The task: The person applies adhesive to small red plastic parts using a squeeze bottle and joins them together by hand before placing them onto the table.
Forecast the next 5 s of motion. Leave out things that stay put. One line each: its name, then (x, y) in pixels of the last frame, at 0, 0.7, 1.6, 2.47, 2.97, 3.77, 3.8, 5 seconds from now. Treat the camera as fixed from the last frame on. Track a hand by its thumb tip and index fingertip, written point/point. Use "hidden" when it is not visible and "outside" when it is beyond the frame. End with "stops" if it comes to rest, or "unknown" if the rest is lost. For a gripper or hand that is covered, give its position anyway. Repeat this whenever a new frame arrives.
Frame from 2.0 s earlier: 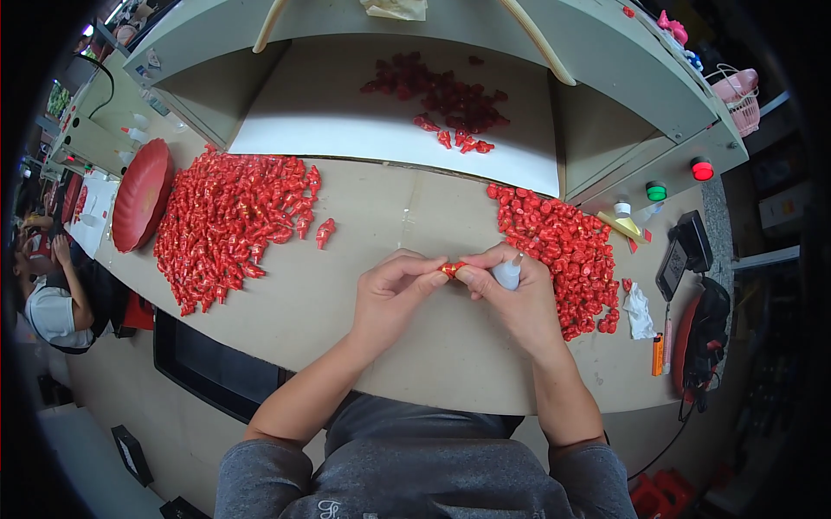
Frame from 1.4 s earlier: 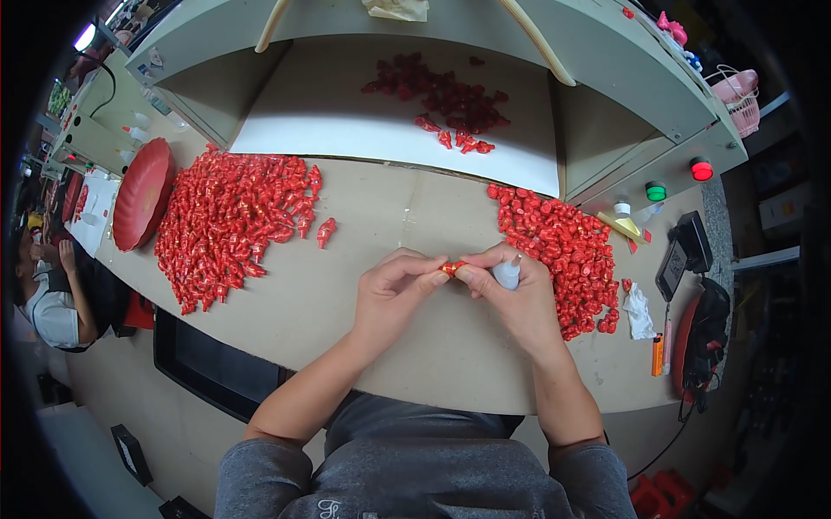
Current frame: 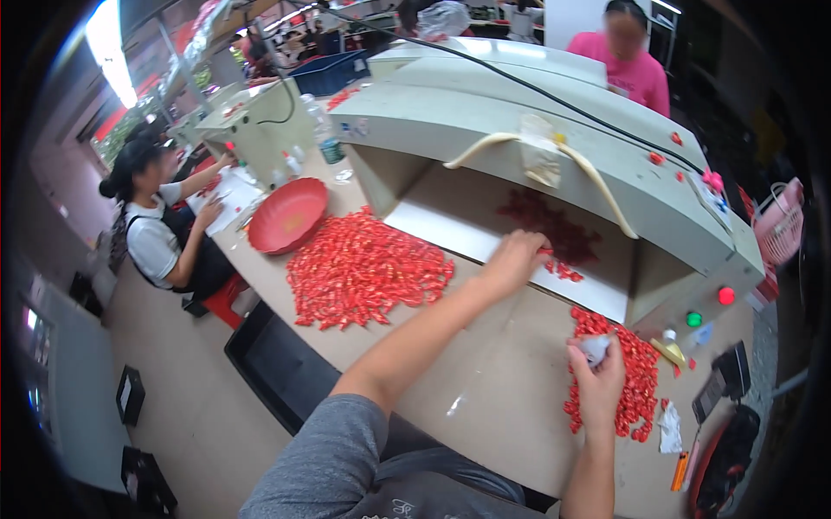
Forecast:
white glue squeeze bottle: (593, 349) (579, 350) (557, 356) (556, 356) (557, 356) (561, 354) (561, 355) (603, 325)
red plastic tapered part: (545, 249) (510, 339) (509, 340) (510, 342) (511, 342) (511, 338) (512, 337) (501, 315)
left hand: (545, 256)/(545, 247) (503, 324)/(515, 334) (499, 324)/(515, 341) (501, 327)/(515, 343) (502, 326)/(513, 344) (502, 326)/(513, 334) (502, 326)/(513, 333) (490, 314)/(503, 313)
right hand: (572, 349)/(582, 346) (579, 348)/(578, 348) (544, 356)/(557, 353) (544, 357)/(556, 354) (544, 356)/(557, 353) (545, 355)/(561, 351) (545, 354)/(562, 351) (589, 320)/(595, 323)

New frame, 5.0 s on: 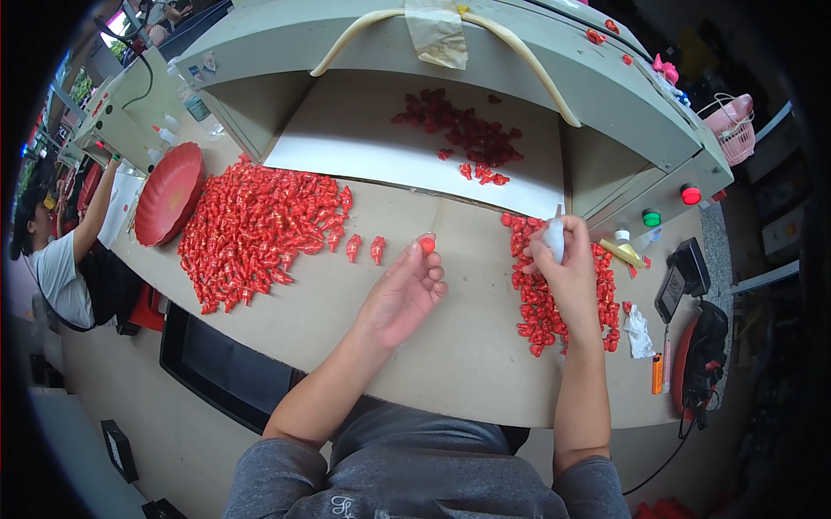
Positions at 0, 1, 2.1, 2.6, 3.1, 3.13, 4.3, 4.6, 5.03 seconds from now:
white glue squeeze bottle: (554, 239) (526, 251) (529, 287) (527, 286) (522, 285) stops
red plastic tapered part: (427, 244) (438, 247) (470, 277) (473, 285) stops
red and gold rounded plastic part: hidden (494, 237) (486, 279) (484, 286) stops
left hand: (413, 245)/(429, 241) (419, 249)/(435, 250) (458, 280)/(467, 268) (464, 289)/(469, 279) (462, 288)/(467, 280) (461, 288)/(466, 280) stops
right hand: (537, 235)/(545, 237) (498, 244)/(495, 232) (497, 283)/(494, 274) (493, 285)/(490, 277) (488, 283)/(488, 277) (487, 283)/(486, 278) stops

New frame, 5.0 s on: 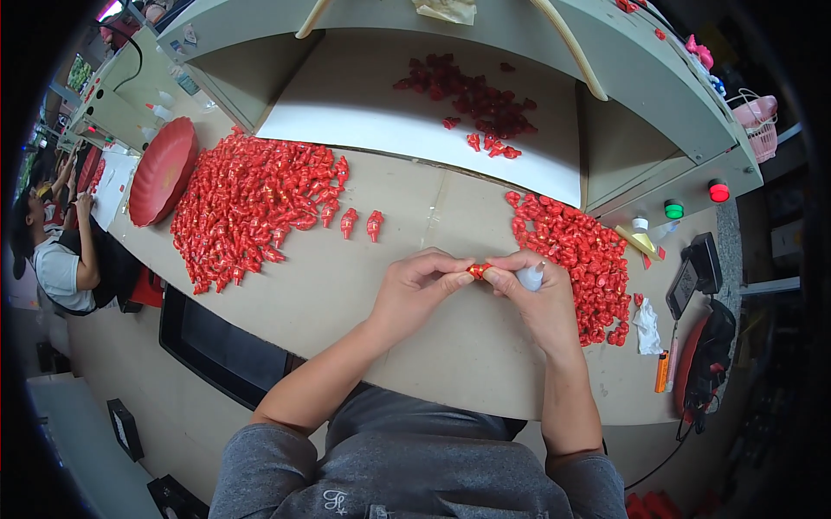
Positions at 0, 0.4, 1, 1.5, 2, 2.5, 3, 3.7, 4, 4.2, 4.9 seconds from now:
white glue squeeze bottle: (530, 276) (531, 277) (518, 273) (524, 273) (532, 273) (543, 256) (538, 252) (521, 285) (520, 281) stops
red plastic tapered part: (473, 270) (474, 270) (458, 262) (345, 231) stops
red and gold rounded plastic part: (483, 271) (484, 272) (473, 265) (336, 235) (328, 238) stops
red plastic tapered part: (451, 122) (451, 122) (451, 122) (451, 122) (451, 122) (451, 122) (452, 189) (444, 256) stops
left hand: (465, 277)/(470, 267) (466, 277)/(471, 266) (476, 280)/(466, 265) (353, 240)/(336, 223) outside (433, 123)/(438, 106) (442, 179)/(456, 178) (426, 253)/(438, 250) (431, 254)/(436, 260) (432, 254)/(444, 256) (434, 253)/(438, 262)
right hand: (491, 274)/(490, 267) (491, 272)/(490, 268) (483, 269)/(479, 263) (489, 262)/(485, 251) (536, 239)/(510, 239) (513, 250)/(530, 232) (537, 253)/(534, 241) (497, 287)/(521, 273) (495, 285)/(520, 271) stops

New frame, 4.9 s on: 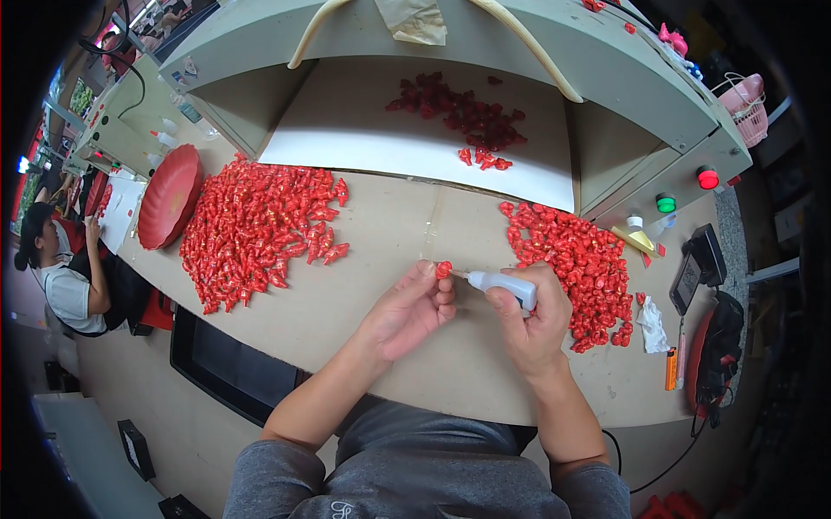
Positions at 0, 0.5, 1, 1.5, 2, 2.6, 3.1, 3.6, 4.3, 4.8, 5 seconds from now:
white glue squeeze bottle: (506, 287) (508, 285) (509, 284) (511, 282) (512, 283) (545, 228) (540, 236) (539, 270) (522, 281) stops
red plastic tapered part: (443, 270) (443, 269) (443, 267) (443, 266) (443, 261) (414, 242) (427, 243) (458, 268) (461, 278) stops
red and gold rounded plastic part: hidden hidden hidden hidden hidden hidden (498, 217) (483, 265) (471, 279) stops

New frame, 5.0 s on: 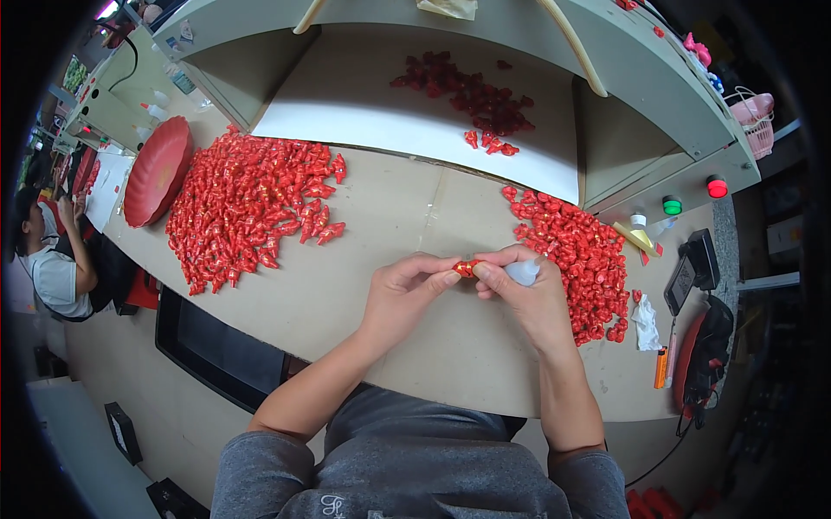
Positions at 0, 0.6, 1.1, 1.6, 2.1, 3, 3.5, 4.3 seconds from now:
white glue squeeze bottle: (522, 271) (523, 272) (517, 269) (522, 271) (507, 274) (543, 241) (542, 257) (513, 269)
red plastic tapered part: (461, 267) (464, 267) (459, 263) (462, 265) (433, 268) (371, 244) (339, 232) (339, 232)
red and gold rounded plastic part: (473, 269) (474, 268) (469, 264) (472, 266) (451, 266) (372, 249) (330, 241) (330, 241)
red plastic tapered part: (471, 138) (471, 138) (471, 138) (471, 138) (471, 138) (453, 141) (455, 249) (447, 252)
left hand: (450, 276)/(456, 262) (454, 276)/(459, 263) (449, 272)/(455, 261) (453, 273)/(460, 262) (443, 279)/(442, 258) (454, 151)/(453, 136) (440, 252)/(459, 235) (432, 241)/(454, 246)
right hand: (481, 267)/(479, 263) (484, 265)/(482, 262) (478, 261)/(476, 257) (481, 263)/(479, 260) (468, 267)/(464, 264) (524, 251)/(526, 235) (541, 260)/(540, 252) (490, 276)/(511, 264)

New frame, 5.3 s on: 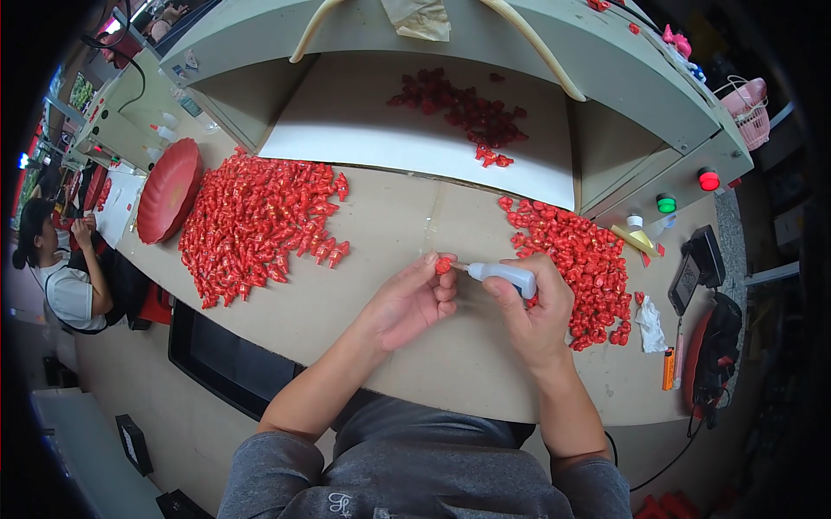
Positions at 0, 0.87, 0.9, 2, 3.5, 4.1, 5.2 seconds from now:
white glue squeeze bottle: (506, 276) hidden hidden (547, 220) (537, 269) (523, 278) (523, 279)
red plastic tapered part: (444, 265) (447, 260) (447, 260) (413, 235) (463, 264) (463, 277) (468, 278)
red and gold rounded plastic part: hidden hidden hidden hidden (487, 259) (476, 276) (482, 278)
left hand: (431, 254)/(453, 261) (432, 256)/(447, 252) (431, 256)/(446, 251) (402, 233)/(420, 233) (451, 268)/(464, 256) (456, 282)/(462, 271) (462, 283)/(468, 273)

